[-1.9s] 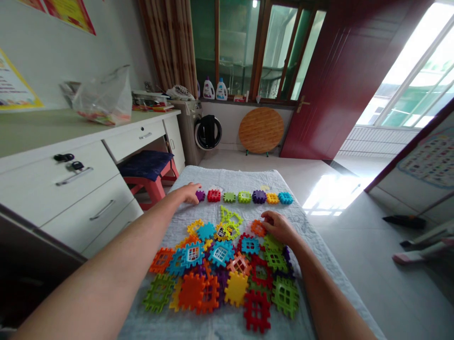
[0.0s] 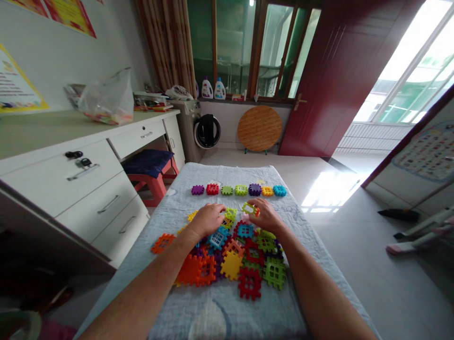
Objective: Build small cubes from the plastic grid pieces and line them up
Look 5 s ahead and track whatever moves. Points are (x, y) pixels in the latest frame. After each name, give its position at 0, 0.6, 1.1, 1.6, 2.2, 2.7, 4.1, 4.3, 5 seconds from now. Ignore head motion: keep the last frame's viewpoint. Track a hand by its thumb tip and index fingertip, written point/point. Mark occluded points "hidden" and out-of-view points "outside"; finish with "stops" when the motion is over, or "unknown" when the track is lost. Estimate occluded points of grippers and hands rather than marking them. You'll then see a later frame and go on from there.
lime green square frame piece: (249, 208) (254, 210) (253, 209) (241, 211) (233, 218) (234, 220) (241, 188) stops
left hand: (222, 216)/(226, 213) (227, 219)/(234, 216) (231, 217)/(241, 217) (197, 213)/(201, 207) (181, 214)/(182, 209) stops
right hand: (250, 216)/(247, 206) (253, 216)/(251, 206) (253, 213)/(251, 205) (240, 217)/(238, 207) (238, 227)/(227, 212) (237, 227)/(228, 212) (242, 192)/(239, 181) stops

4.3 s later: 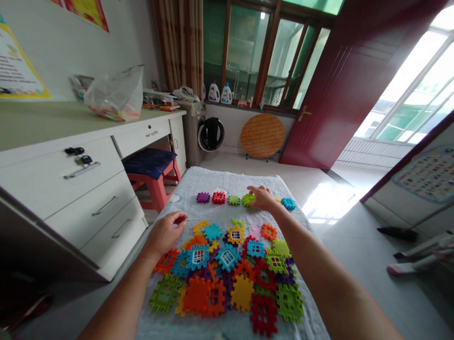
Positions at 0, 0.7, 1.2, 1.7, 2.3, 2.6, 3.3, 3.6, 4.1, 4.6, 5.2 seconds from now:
lime green solid square piece: (280, 247) (280, 247) (280, 247) (280, 247) (278, 241) (279, 231) (280, 231) stops
green window grid piece: (277, 263) (277, 263) (277, 263) (277, 263) (277, 263) (277, 263) (277, 263) (277, 263) (277, 263) (277, 263) (269, 239)
left hand: (186, 221)/(188, 218) (186, 221)/(187, 218) (186, 224)/(187, 220) (192, 229)/(191, 225) (194, 230)/(192, 225) (193, 230)/(192, 225) (197, 228)/(195, 224) (198, 227)/(196, 222) (200, 227)/(197, 221) (199, 231)/(196, 223) (198, 231)/(196, 224)
right hand: (252, 204)/(246, 190) (250, 203)/(244, 189) (257, 202)/(254, 188) (281, 237)/(277, 232) (282, 237)/(279, 230) (283, 225)/(281, 222) (285, 226)/(282, 223) (285, 225)/(281, 221) (280, 231)/(277, 222) (275, 232)/(275, 221) (277, 239)/(273, 239)

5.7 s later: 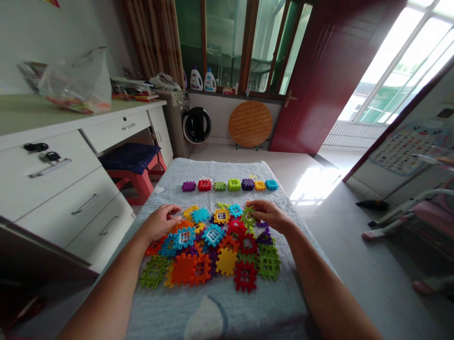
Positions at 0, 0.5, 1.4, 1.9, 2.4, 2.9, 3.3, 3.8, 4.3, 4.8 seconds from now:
green window grid piece: (268, 262) (268, 262) (268, 261) (264, 236) (262, 216) (261, 219) (259, 220) (257, 226) (245, 214) (242, 213)
right hand: (251, 214)/(246, 207) (245, 217)/(241, 210) (270, 285)/(257, 237) (268, 245)/(257, 231) (261, 212)/(261, 215) (271, 215)/(261, 207) (269, 225)/(257, 218) (264, 237)/(257, 216) (249, 221)/(243, 206) (241, 221)/(240, 206)

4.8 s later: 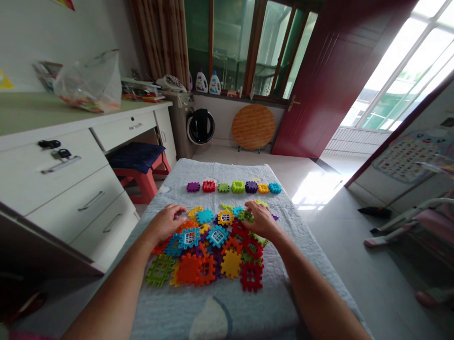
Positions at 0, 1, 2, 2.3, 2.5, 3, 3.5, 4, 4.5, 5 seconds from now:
green window grid piece: (246, 215) (233, 217) (229, 215) (231, 215) (232, 215) (232, 212) (234, 212) (224, 185) stops
left hand: (186, 218)/(187, 213) (229, 230)/(232, 208) (225, 224)/(229, 203) (232, 222)/(234, 205) (231, 223)/(235, 209) (230, 219)/(233, 208) (234, 223)/(235, 205) (221, 193)/(222, 183) (220, 192)/(224, 183) (220, 193)/(225, 179)
right hand: (245, 223)/(244, 208) (234, 227)/(235, 196) (233, 225)/(231, 208) (236, 224)/(232, 207) (236, 222)/(232, 206) (236, 221)/(235, 204) (238, 222)/(235, 205) (259, 204)/(258, 193) (269, 201)/(267, 192) (270, 201)/(269, 193)

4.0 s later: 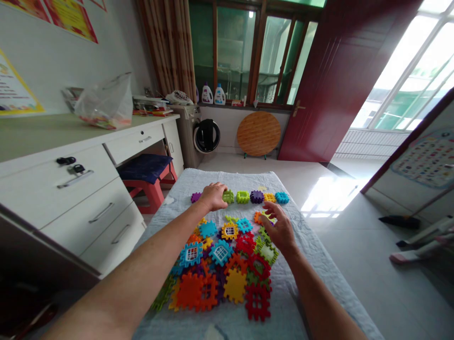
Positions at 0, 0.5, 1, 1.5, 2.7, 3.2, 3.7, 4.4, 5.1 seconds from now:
lime green solid square piece: (267, 217) (267, 217) (267, 217) (268, 218) (267, 221) (253, 227) (251, 227) (237, 229) (232, 231)
left hand: (225, 204)/(226, 193) (224, 203)/(228, 193) (224, 203)/(229, 188) (202, 217)/(204, 203) (192, 234)/(190, 226) (191, 234)/(190, 225) (191, 234)/(190, 225) (193, 235)/(196, 229) (194, 235)/(197, 227)
right hand: (264, 216)/(263, 205) (275, 213)/(272, 204) (276, 213)/(275, 204) (265, 222)/(268, 213) (273, 218)/(271, 217) (265, 217)/(262, 213) (253, 234)/(250, 219) (247, 235)/(237, 223) (245, 236)/(234, 222)

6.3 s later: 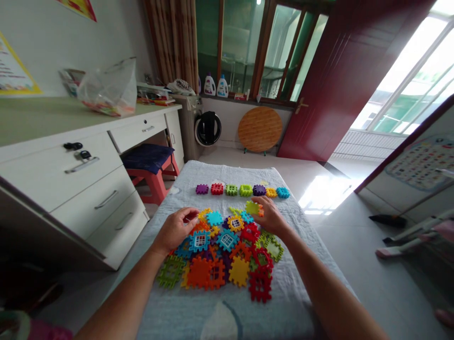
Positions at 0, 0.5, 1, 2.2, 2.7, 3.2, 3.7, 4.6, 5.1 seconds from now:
lime green solid square piece: (253, 207) (247, 187) stops
purple square frame piece: (273, 223) (273, 223) (273, 223) (275, 222) (274, 217) (278, 210) (265, 217) (262, 190) (259, 188)
right hand: (254, 214)/(250, 201) (250, 191)/(245, 180) (257, 192)/(253, 179) (278, 229)/(268, 218) (272, 224)/(267, 212) (280, 220)/(273, 203) (275, 226)/(267, 206) (266, 197)/(263, 188) (261, 194)/(258, 184)

